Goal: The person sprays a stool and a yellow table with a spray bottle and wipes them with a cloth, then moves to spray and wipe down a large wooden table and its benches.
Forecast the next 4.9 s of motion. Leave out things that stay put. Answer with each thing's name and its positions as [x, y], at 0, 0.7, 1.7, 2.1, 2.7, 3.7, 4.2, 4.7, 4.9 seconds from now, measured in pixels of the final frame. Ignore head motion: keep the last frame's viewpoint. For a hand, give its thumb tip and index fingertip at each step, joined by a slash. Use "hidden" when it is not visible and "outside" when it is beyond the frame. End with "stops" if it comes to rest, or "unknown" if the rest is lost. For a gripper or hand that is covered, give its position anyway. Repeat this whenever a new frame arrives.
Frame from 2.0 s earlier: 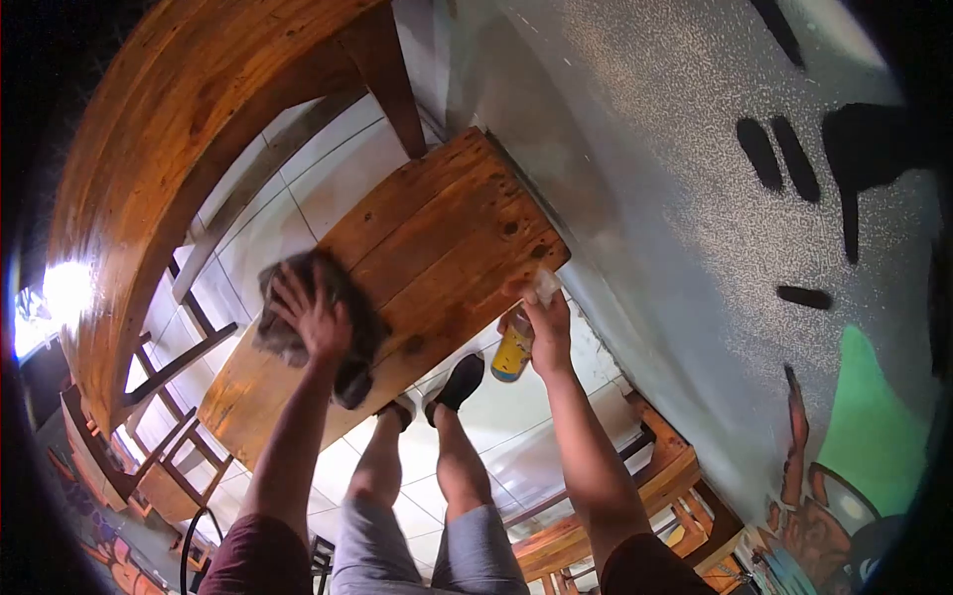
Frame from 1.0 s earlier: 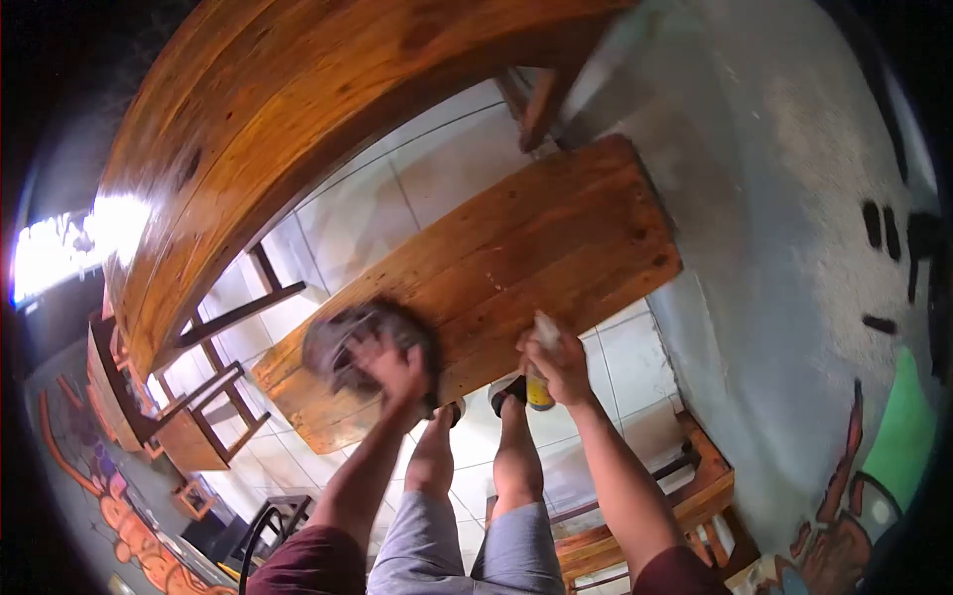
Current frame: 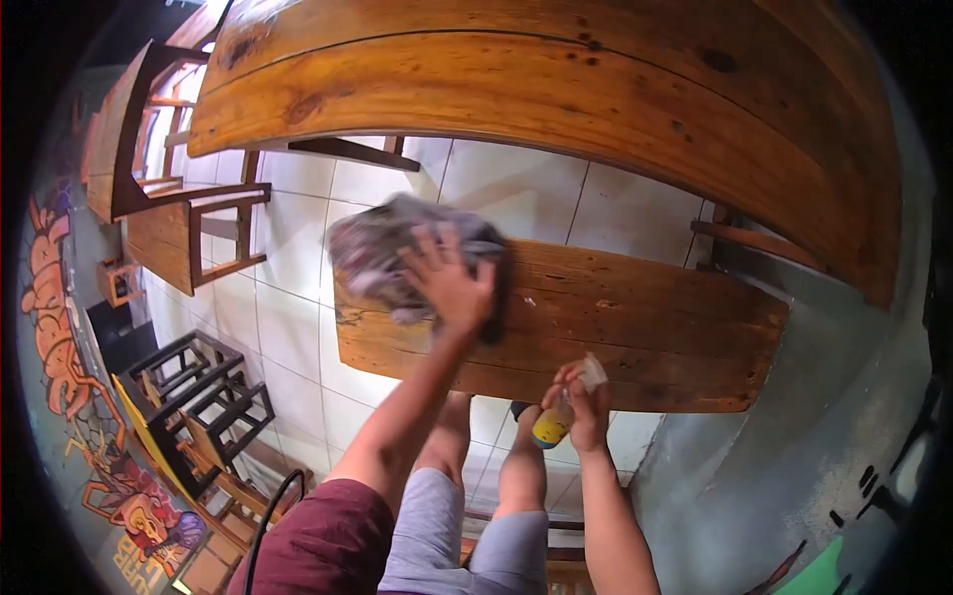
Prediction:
gray cleaning cloth: [417, 260] [355, 268] [388, 329] [607, 399] [667, 593] outside outside outside outside
spray bottle with yellow label: [561, 412] [501, 407] [587, 466] [642, 525] outside outside outside outside outside
left hand: [489, 268]/[453, 230] [388, 296]/[369, 243] [402, 374]/[391, 316] [599, 420]/[626, 394] [770, 574]/[760, 543] outside outside outside outside
right hand: [582, 382]/[572, 374] [496, 381]/[495, 370] [597, 436]/[592, 427] [652, 503]/[648, 496] outside outside outside outside outside

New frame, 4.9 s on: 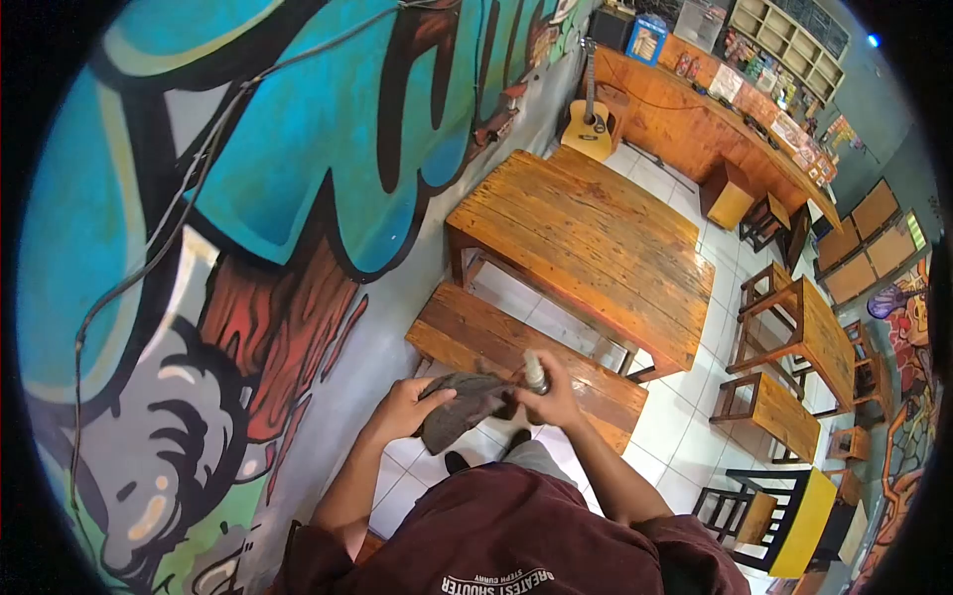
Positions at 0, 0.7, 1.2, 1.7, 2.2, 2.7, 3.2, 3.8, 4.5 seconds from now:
gray cleaning cloth: [465, 405] [464, 321] [419, 306] [453, 289] [475, 328] [492, 332] [569, 378] [564, 372] [612, 399]
spray bottle with yellow label: [535, 390] [572, 344] [529, 354] [533, 356] [549, 374] [565, 392] [618, 442] [635, 435] [606, 468]
left hand: [450, 390]/[448, 394] [434, 295]/[465, 293] [403, 299]/[415, 299] [451, 297]/[452, 284] [470, 354]/[481, 338] [490, 356]/[501, 338] [575, 410]/[580, 386] [552, 407]/[563, 385] [609, 427]/[621, 406]
right hand: [515, 389]/[521, 356] [581, 313]/[574, 306] [547, 332]/[534, 337] [556, 340]/[541, 342] [573, 365]/[560, 366] [584, 382]/[570, 381] [631, 431]/[618, 430] [646, 426]/[635, 424] [620, 465]/[612, 460]

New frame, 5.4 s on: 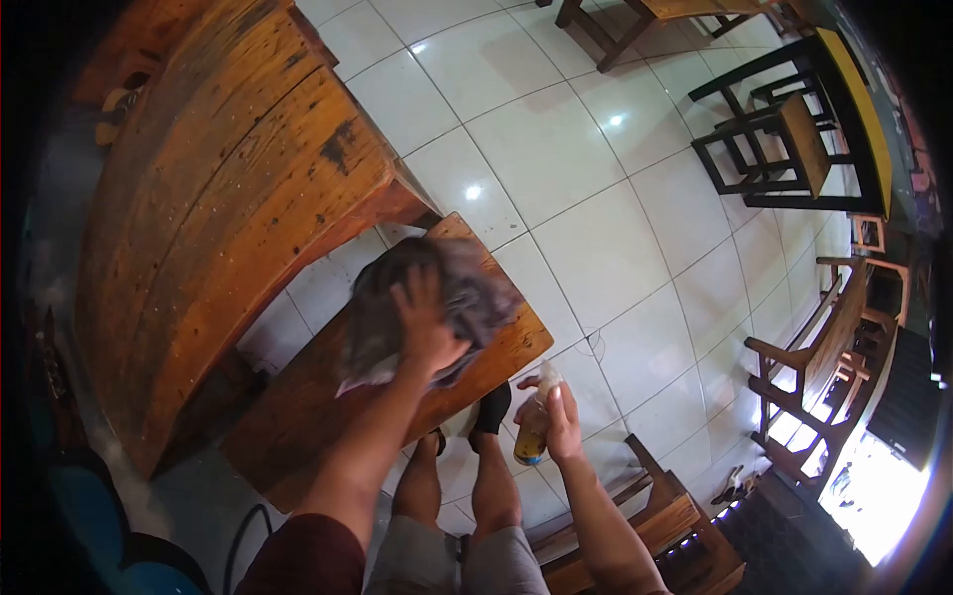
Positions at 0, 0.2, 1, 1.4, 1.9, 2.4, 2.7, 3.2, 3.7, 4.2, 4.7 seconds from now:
gray cleaning cloth: [429, 312] [506, 320] [403, 321] [469, 364] [287, 418] [360, 403] [270, 450] [301, 404] [247, 475] [305, 455] [282, 489]
spray bottle with yellow label: [535, 422] [562, 424] [542, 409] [552, 414] [415, 420] [411, 440] [347, 454] [334, 463] [297, 477] [311, 480] [342, 492]
left hand: [465, 340]/[453, 284] [525, 373]/[540, 319] [450, 322]/[426, 290] [475, 408]/[467, 352] [299, 426]/[269, 407] [397, 450]/[390, 415] [283, 478]/[258, 459] [350, 442]/[322, 408] [283, 484]/[247, 474] [340, 465]/[308, 437] [312, 490]/[279, 476]
right hand: [553, 386]/[530, 381] [591, 385]/[568, 367] [549, 373]/[527, 375] [574, 375]/[548, 355] [392, 413]/[389, 386] [395, 421]/[401, 389] [332, 447]/[328, 419] [325, 455]/[322, 436] [290, 476]/[286, 458] [301, 475]/[299, 458] [331, 488]/[330, 477]

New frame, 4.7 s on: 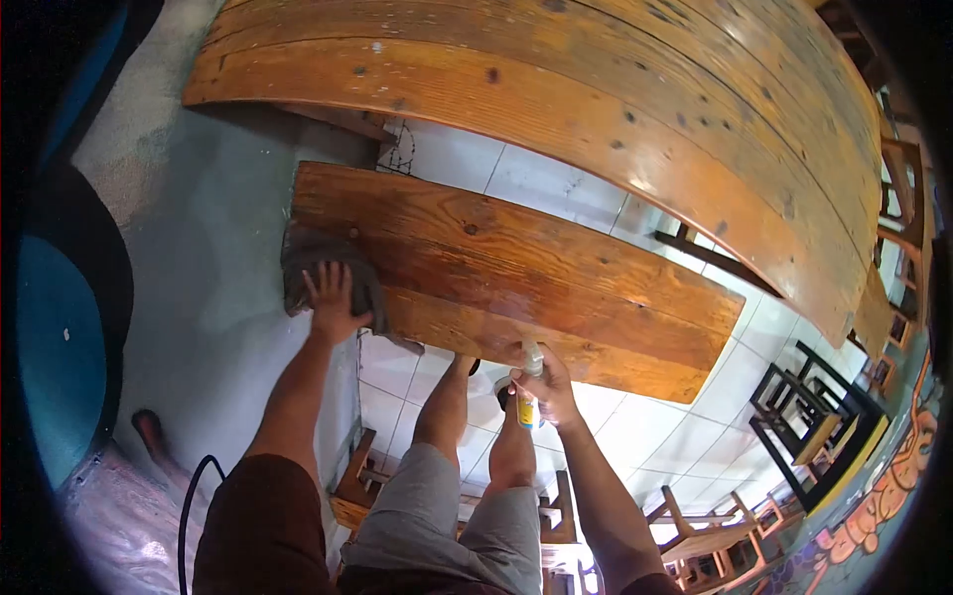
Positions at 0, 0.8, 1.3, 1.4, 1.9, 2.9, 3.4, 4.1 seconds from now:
gray cleaning cloth: [334, 280] [425, 278] [628, 345] [657, 375] [605, 556] hidden hidden hidden
spray bottle with yellow label: [529, 391] [628, 419] [641, 479] [649, 492] [704, 584] outside outside outside
left hand: [374, 313]/[347, 264] [403, 347]/[395, 285] [642, 404]/[656, 375] [659, 430]/[668, 409] [610, 581]/[552, 547] unknown
right hand: [515, 376]/[519, 362] [632, 402]/[635, 388] [646, 461]/[648, 456] [657, 476]/[658, 470] [714, 578]/[728, 551] outside unknown

